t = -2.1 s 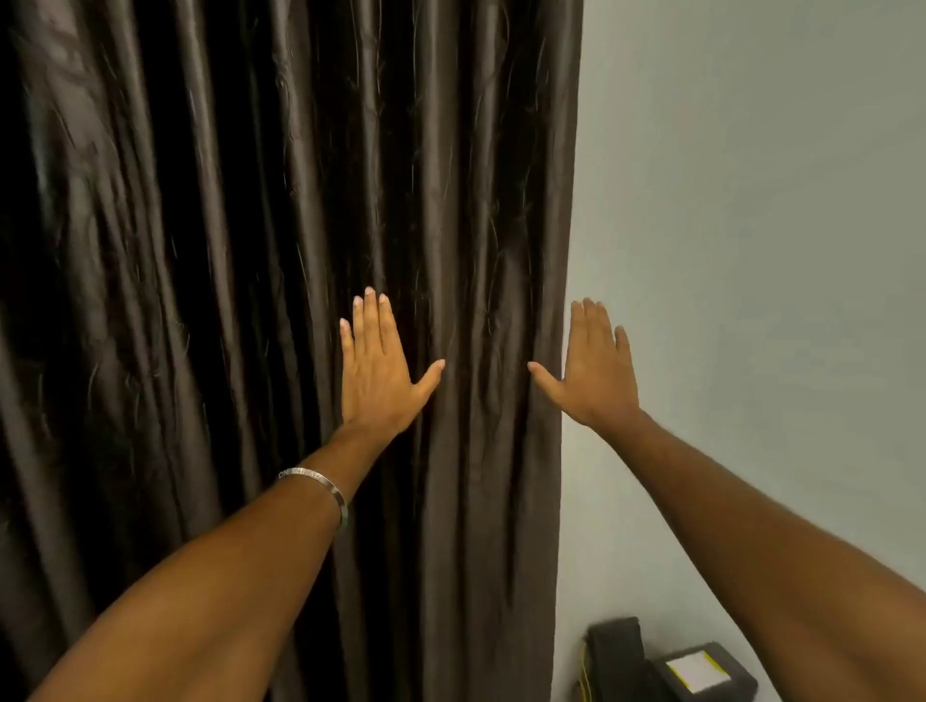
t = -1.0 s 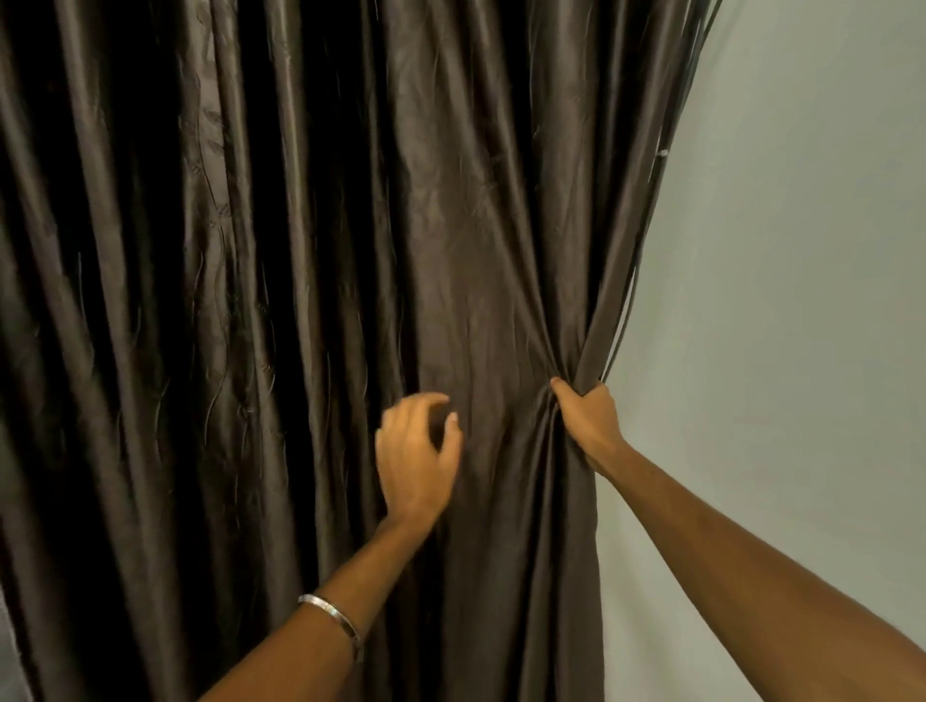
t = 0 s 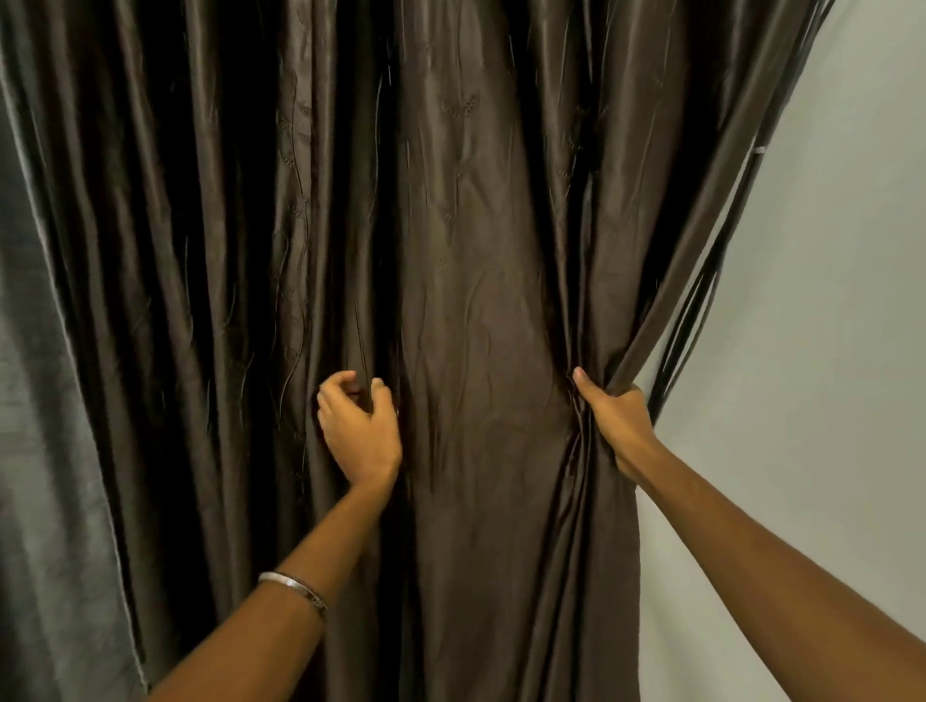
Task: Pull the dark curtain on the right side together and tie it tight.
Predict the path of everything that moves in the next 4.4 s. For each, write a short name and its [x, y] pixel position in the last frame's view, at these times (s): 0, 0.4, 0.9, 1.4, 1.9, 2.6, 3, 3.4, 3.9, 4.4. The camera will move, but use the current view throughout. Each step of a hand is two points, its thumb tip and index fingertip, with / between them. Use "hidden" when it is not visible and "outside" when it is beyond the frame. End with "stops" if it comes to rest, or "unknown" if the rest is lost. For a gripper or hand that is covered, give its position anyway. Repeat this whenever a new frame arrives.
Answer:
dark brown curtain: [535, 362] [538, 362] [530, 356] [530, 358] [534, 365] [533, 368] [529, 365] [517, 360] [516, 357] [525, 353]
left hand: [376, 379]/[358, 375] [508, 424]/[487, 404] [502, 384]/[480, 365] [519, 424]/[492, 397] [527, 428]/[513, 411] [532, 431]/[524, 401] [526, 419]/[508, 397] [511, 405]/[484, 405] [506, 415]/[480, 402] [503, 412]/[516, 423]
right hand: [574, 365]/[594, 367] [524, 379]/[515, 378] [503, 381]/[514, 369] [495, 478]/[493, 454] [525, 431]/[510, 433] [527, 449]/[514, 441] [547, 407]/[535, 396] [521, 393]/[496, 420] [501, 400]/[486, 385] [510, 391]/[502, 418]

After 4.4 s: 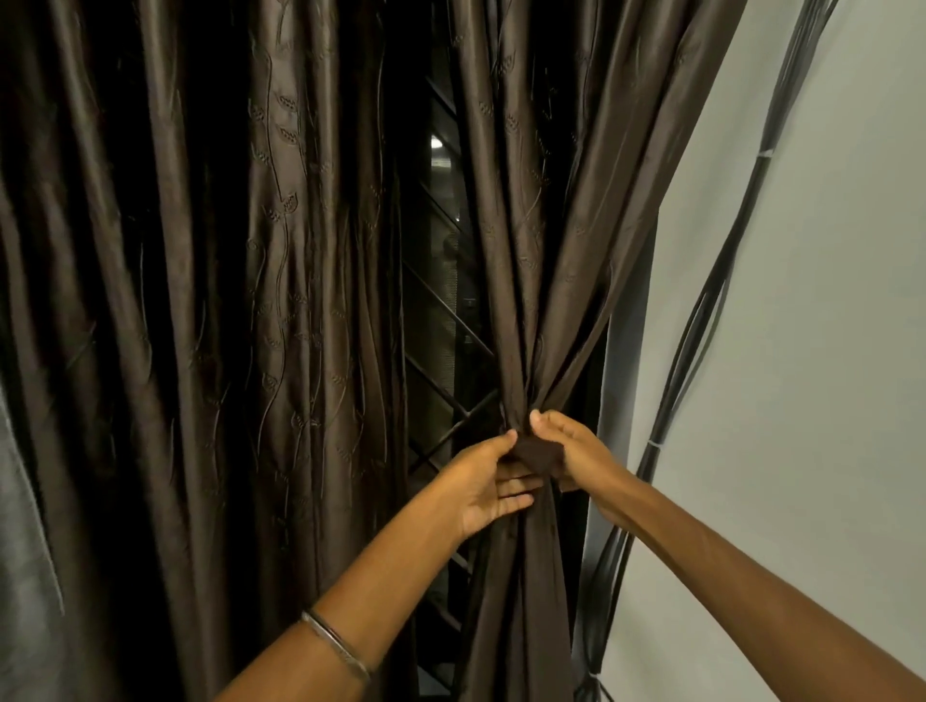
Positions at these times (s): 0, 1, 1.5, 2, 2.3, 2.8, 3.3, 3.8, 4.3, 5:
dark brown curtain: [538, 369] [535, 375] [542, 374] [547, 369] [552, 375] [541, 379] [547, 382] [548, 388] [542, 391] [550, 386]
left hand: [518, 436]/[532, 446] [537, 448]/[544, 433] [540, 442]/[551, 444] [537, 434]/[545, 441] [539, 423]/[550, 443] [534, 442]/[545, 449] [535, 449]/[540, 447] [542, 460]/[543, 457] [530, 463]/[533, 461] [530, 476]/[532, 476]
right hand: [528, 414]/[518, 443] [542, 435]/[535, 471] [565, 419]/[556, 449] [563, 437]/[564, 444] [543, 457]/[536, 473] [540, 432]/[532, 445] [548, 444]/[551, 441] [555, 450]/[558, 448] [542, 474]/[547, 453] [564, 434]/[572, 444]

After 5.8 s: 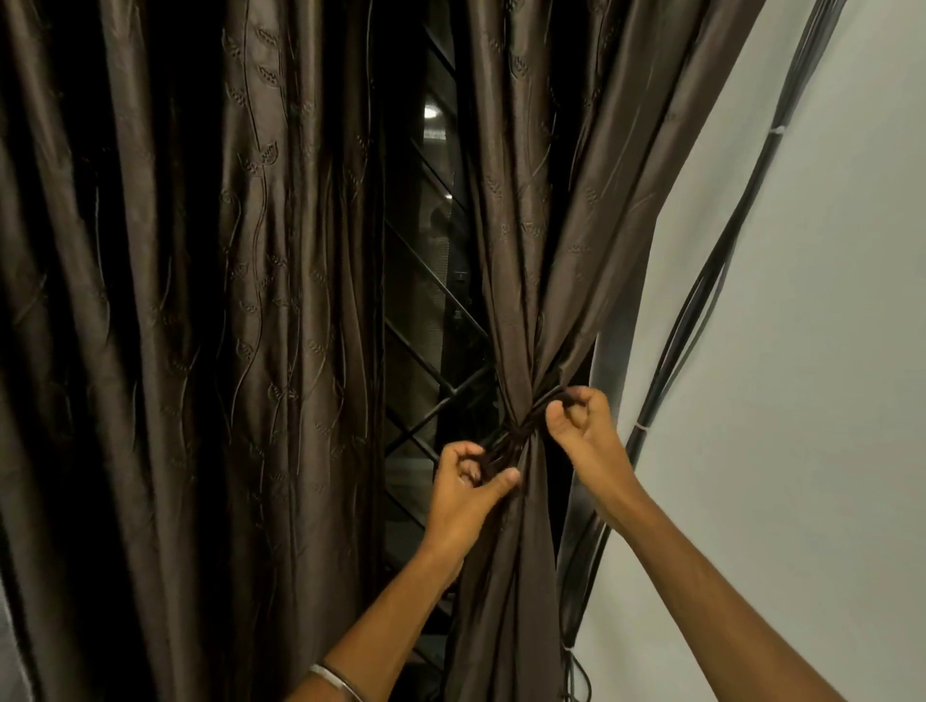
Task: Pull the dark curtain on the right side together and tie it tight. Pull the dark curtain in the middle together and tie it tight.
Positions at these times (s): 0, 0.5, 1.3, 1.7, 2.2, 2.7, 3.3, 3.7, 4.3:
dark brown curtain: [535, 369] [532, 371] [523, 380] [527, 387] [491, 370] stops
dark brown curtain: [195, 362] [195, 362] [195, 362] [195, 362] [195, 362] outside outside outside [143, 319]
left hand: [515, 472]/[486, 454] [521, 524]/[517, 498] [507, 557]/[483, 532] [417, 579]/[417, 569] [197, 469]/[194, 480] [39, 316]/outside [95, 313]/[141, 320] [214, 335]/[229, 314] [284, 424]/[274, 404]
right hand: [540, 411]/[552, 397] [493, 497]/[497, 474] [472, 505]/[518, 507] [439, 540]/[495, 551] [311, 413]/[355, 403] [265, 340]/[344, 326] [204, 359]/[297, 321] [204, 401]/[258, 332] [221, 491]/[239, 444]

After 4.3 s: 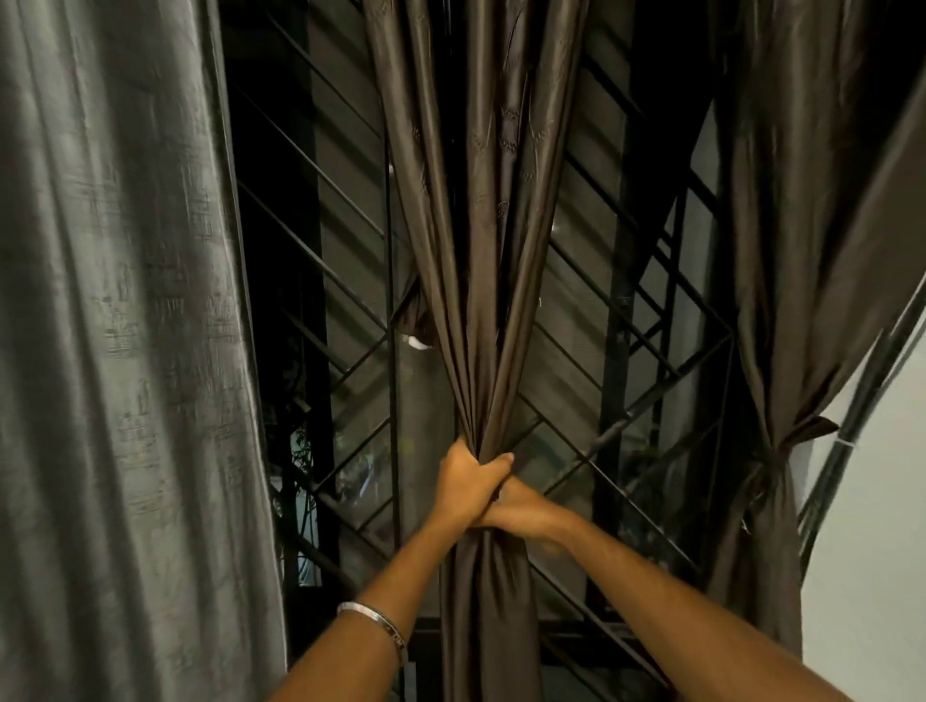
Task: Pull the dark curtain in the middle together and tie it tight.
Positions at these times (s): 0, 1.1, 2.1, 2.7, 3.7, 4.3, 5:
dark brown curtain: [482, 362] [466, 301] [472, 233] [476, 230] [469, 223] [473, 231] [477, 233]
left hand: [512, 453]/[485, 434] [521, 282]/[476, 268] [507, 256]/[515, 275] [495, 236]/[471, 231] [437, 226]/[438, 215] [449, 235]/[453, 228] [478, 284]/[507, 286]
right hand: [467, 520]/[463, 473] [443, 358]/[442, 340] [493, 263]/[479, 276] [554, 220]/[547, 232] [466, 219]/[439, 219] [467, 230]/[437, 214] [469, 212]/[478, 245]

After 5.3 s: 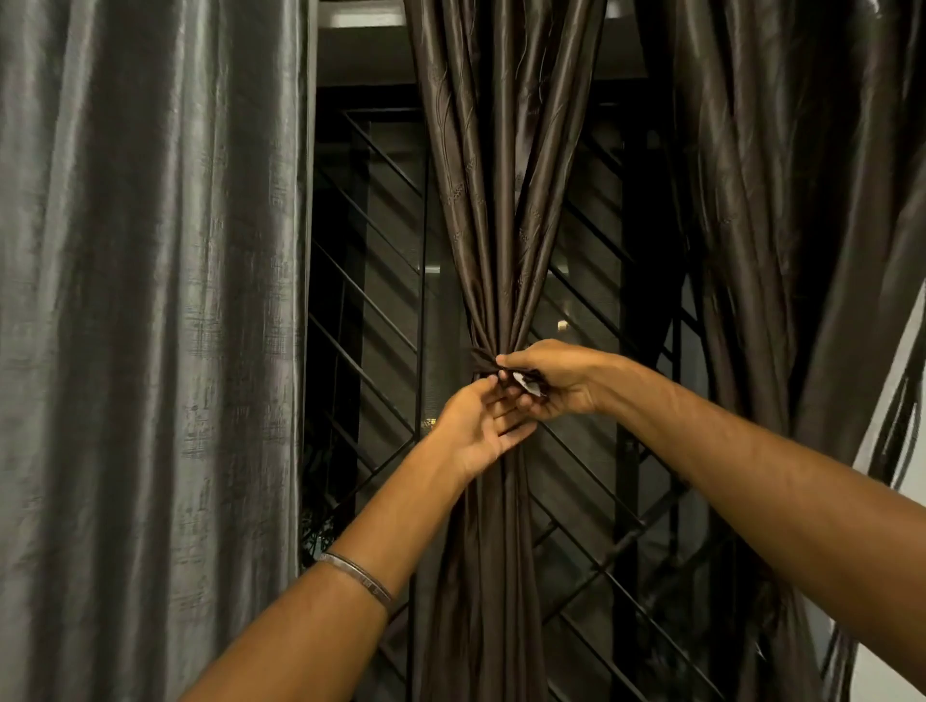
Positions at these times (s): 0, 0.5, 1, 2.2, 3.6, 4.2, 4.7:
left hand: [497, 383]/[518, 389] [500, 383]/[505, 382] [496, 368]/[503, 379] [493, 379]/[495, 380] [465, 382]/[469, 384] [490, 420]/[470, 400] [491, 458]/[501, 436]
right hand: [496, 361]/[498, 383] [501, 348]/[523, 372] [498, 366]/[502, 378] [498, 378]/[512, 377] [550, 331]/[547, 337] [505, 336]/[505, 348] [469, 418]/[487, 414]

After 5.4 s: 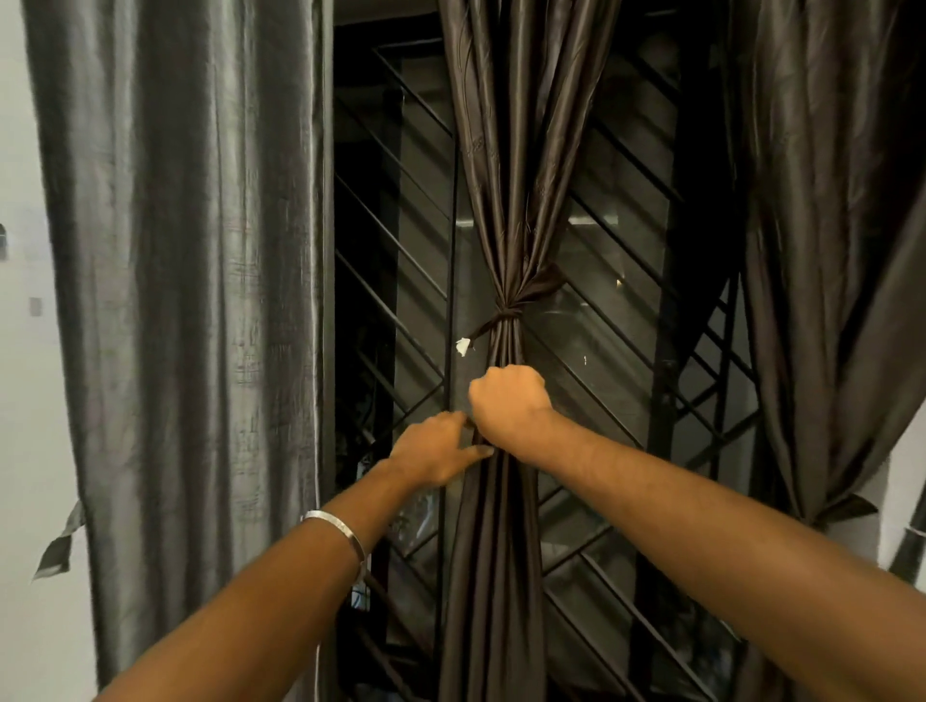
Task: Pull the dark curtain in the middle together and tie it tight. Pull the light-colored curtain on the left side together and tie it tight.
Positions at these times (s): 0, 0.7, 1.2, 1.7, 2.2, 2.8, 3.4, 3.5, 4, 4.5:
light gray curtain: [195, 355] [195, 355] [195, 355] [222, 342] [235, 356] [213, 358] [182, 367] [178, 371] [200, 377] [227, 384]
left hand: [493, 446]/[469, 426] [325, 408]/[312, 419] [195, 408]/[181, 390] [183, 398]/[133, 368] [184, 415]/[156, 416] [181, 450]/[194, 434] [187, 478]/[208, 455] [187, 486]/[210, 472] [99, 444]/[91, 442] [107, 438]/[128, 439]
right hand: [486, 401]/[488, 396] [344, 420]/[368, 394] [314, 405]/[324, 410] [321, 395]/[367, 392] [332, 384]/[368, 389] [244, 405]/[301, 409] [174, 442]/[202, 429] [165, 443]/[198, 440] [242, 435]/[280, 442] [229, 448]/[254, 444]

